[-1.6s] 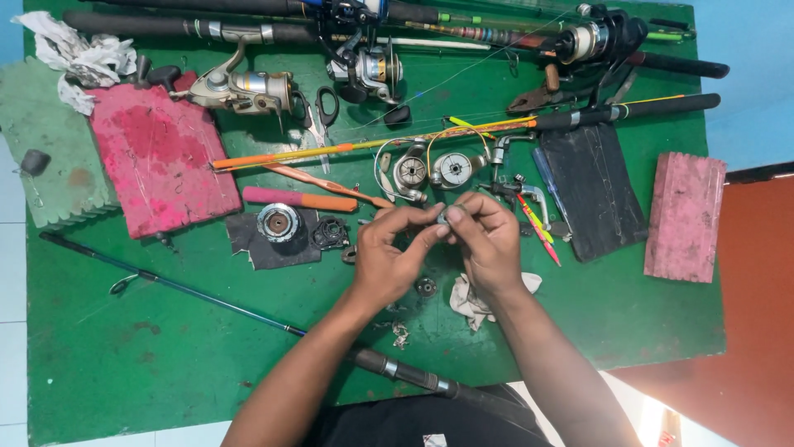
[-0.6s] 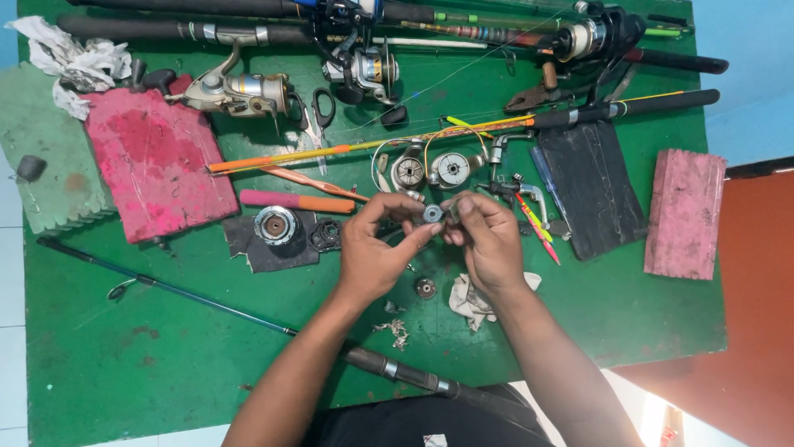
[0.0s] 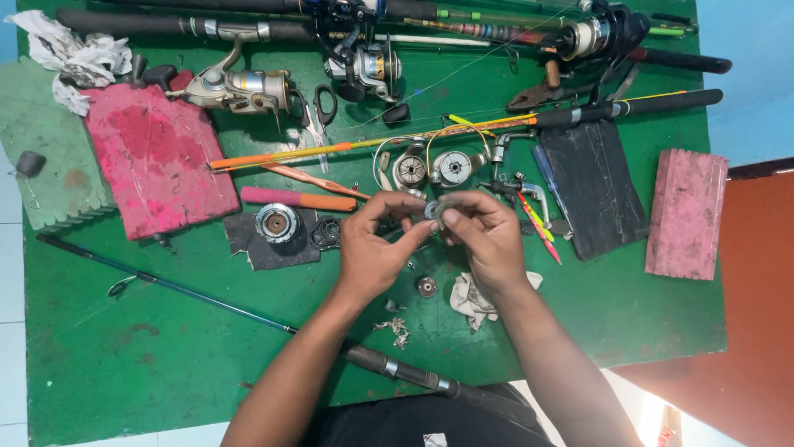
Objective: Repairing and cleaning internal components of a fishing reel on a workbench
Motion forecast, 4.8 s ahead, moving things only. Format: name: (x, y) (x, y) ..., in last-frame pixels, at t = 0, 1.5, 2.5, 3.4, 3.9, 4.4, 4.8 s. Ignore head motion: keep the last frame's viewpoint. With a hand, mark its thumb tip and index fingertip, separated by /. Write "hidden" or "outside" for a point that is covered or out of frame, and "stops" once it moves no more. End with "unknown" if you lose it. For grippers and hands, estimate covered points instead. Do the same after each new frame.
small round metal reel gear: (433, 211) (421, 235) (418, 239) (419, 239) (414, 231) (420, 237) (423, 242)
small grey-green sandpaper scrap: (443, 219) (428, 240) (424, 237) (430, 232) (433, 229) (428, 245) (428, 245)
left hand: (436, 223)/(423, 203) (411, 238)/(415, 231) (416, 244)/(410, 248) (424, 251)/(416, 246) (420, 248)/(405, 230) (420, 248)/(413, 239) (425, 253)/(417, 245)
right hand: (446, 214)/(444, 198) (428, 239)/(421, 218) (420, 243)/(420, 227) (427, 234)/(426, 232) (440, 231)/(436, 208) (424, 237)/(425, 211) (426, 234)/(423, 222)

